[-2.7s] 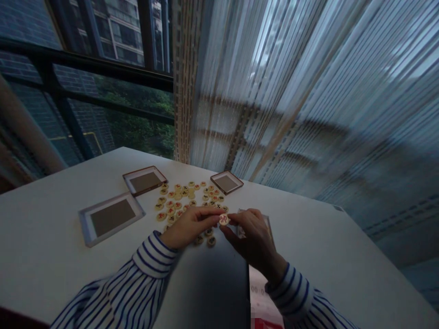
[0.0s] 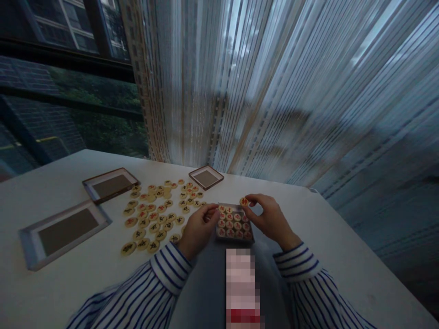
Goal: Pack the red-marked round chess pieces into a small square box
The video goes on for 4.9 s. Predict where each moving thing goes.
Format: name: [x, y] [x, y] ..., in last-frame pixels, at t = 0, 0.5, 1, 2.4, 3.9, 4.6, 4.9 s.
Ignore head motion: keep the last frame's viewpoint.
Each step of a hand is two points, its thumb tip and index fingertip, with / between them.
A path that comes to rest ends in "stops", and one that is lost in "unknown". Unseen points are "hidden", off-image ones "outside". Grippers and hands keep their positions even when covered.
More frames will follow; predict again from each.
red-marked round chess piece: [244, 202] [237, 206] [237, 209] [238, 210] [238, 209] hidden hidden
left hand: [220, 212]/[219, 207] [221, 216]/[220, 209] [220, 218]/[219, 210] [220, 218]/[219, 210] [221, 219]/[220, 211] [218, 218]/[220, 219] [197, 207]/[199, 209]
right hand: [244, 206]/[245, 200] [238, 207]/[238, 203] [239, 210]/[238, 207] [242, 211]/[239, 210] [241, 206]/[239, 206] [237, 206]/[234, 204] [232, 208]/[228, 207]

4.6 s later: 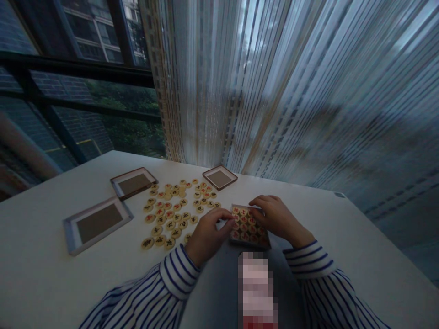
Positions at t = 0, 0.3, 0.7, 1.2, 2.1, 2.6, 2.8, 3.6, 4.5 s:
red-marked round chess piece: hidden hidden hidden hidden hidden hidden [201, 177] [201, 196] [238, 217]
left hand: [232, 221]/[234, 222] [211, 208]/[212, 210] [184, 189]/[185, 192] [187, 188]/[188, 184] [187, 195]/[188, 186] [186, 194]/[187, 183] [183, 188]/[186, 181] [197, 194]/[202, 191] [238, 216]/[237, 211]
right hand: [252, 209]/[248, 206] [246, 210]/[242, 210] [235, 209]/[232, 209] [225, 196]/[221, 194] unknown

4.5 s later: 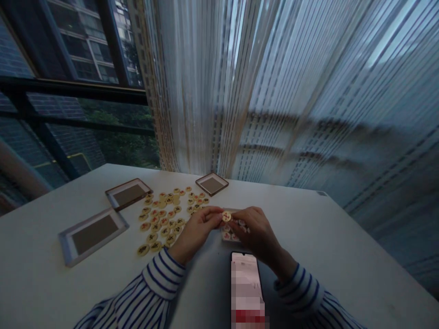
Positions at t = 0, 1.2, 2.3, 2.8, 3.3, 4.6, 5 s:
red-marked round chess piece: [226, 217] [239, 222] [253, 212] [251, 214] stops
left hand: [226, 215]/[226, 211] [238, 222]/[241, 220] [230, 241]/[230, 216] [228, 241]/[229, 217] unknown
right hand: [230, 223]/[230, 219] [240, 231]/[239, 220] [253, 215]/[252, 210] [251, 216]/[250, 210] [250, 216]/[249, 210] stops

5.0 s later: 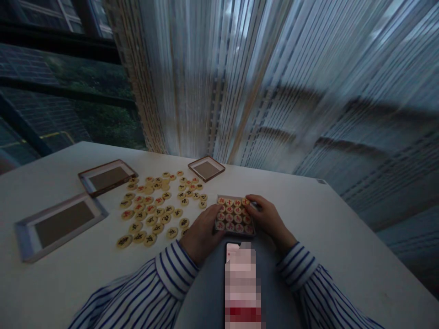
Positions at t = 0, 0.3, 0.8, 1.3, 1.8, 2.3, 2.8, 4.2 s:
left hand: [222, 231]/[225, 206] [222, 232]/[224, 206] [222, 231]/[225, 206] [222, 231]/[224, 207] [222, 231]/[224, 206] [237, 212]/[241, 204] [242, 208]/[243, 201] [243, 210]/[243, 204]
right hand: [246, 204]/[243, 199] [247, 205]/[243, 199] [247, 205]/[243, 198] [247, 205]/[243, 199] [251, 203]/[248, 197] [255, 217]/[247, 207] [252, 216]/[247, 206] [251, 214]/[248, 205]

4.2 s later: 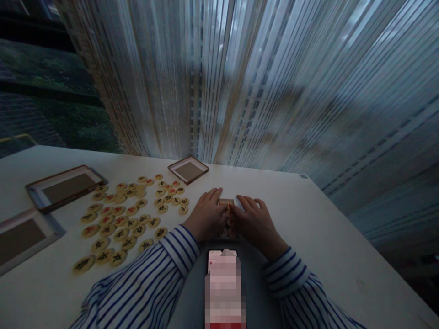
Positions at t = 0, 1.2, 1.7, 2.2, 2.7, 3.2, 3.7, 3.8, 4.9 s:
left hand: [226, 213]/[227, 206] [204, 216]/[206, 203] [197, 241]/[202, 223] [197, 237]/[201, 222] [196, 239]/[200, 223] [198, 237]/[201, 222] [198, 237]/[201, 223] [198, 237]/[201, 222] [198, 241]/[199, 223]
right hand: [235, 216]/[232, 207] [239, 213]/[236, 208] [237, 214]/[231, 210] [236, 214]/[231, 209] [223, 204]/[222, 202] [218, 204]/[220, 203] [218, 204]/[219, 204] [218, 204]/[219, 203] [233, 215]/[231, 207]

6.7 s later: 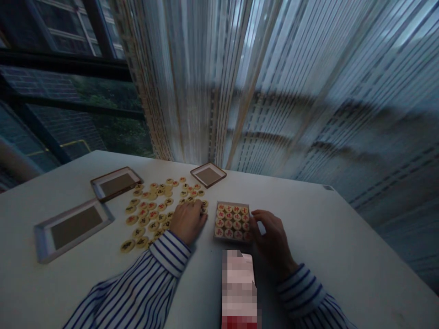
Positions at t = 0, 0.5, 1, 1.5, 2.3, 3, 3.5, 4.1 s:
black-marked round chess piece: [204, 211] [210, 208] [223, 218] [234, 224] [236, 227] [237, 228] [253, 221] [253, 227]
left hand: [204, 213]/[201, 211] [209, 213]/[213, 203] [226, 225]/[226, 212] [234, 232]/[234, 216] [236, 229]/[235, 225] [231, 227]/[233, 224] [218, 222]/[219, 212] [220, 223]/[218, 211]
right hand: [252, 218]/[251, 221] [252, 219]/[251, 222] [253, 221]/[251, 223] [243, 235]/[238, 224] [239, 237]/[238, 225] [241, 236]/[237, 225] [256, 228]/[253, 219] [252, 234]/[249, 225]

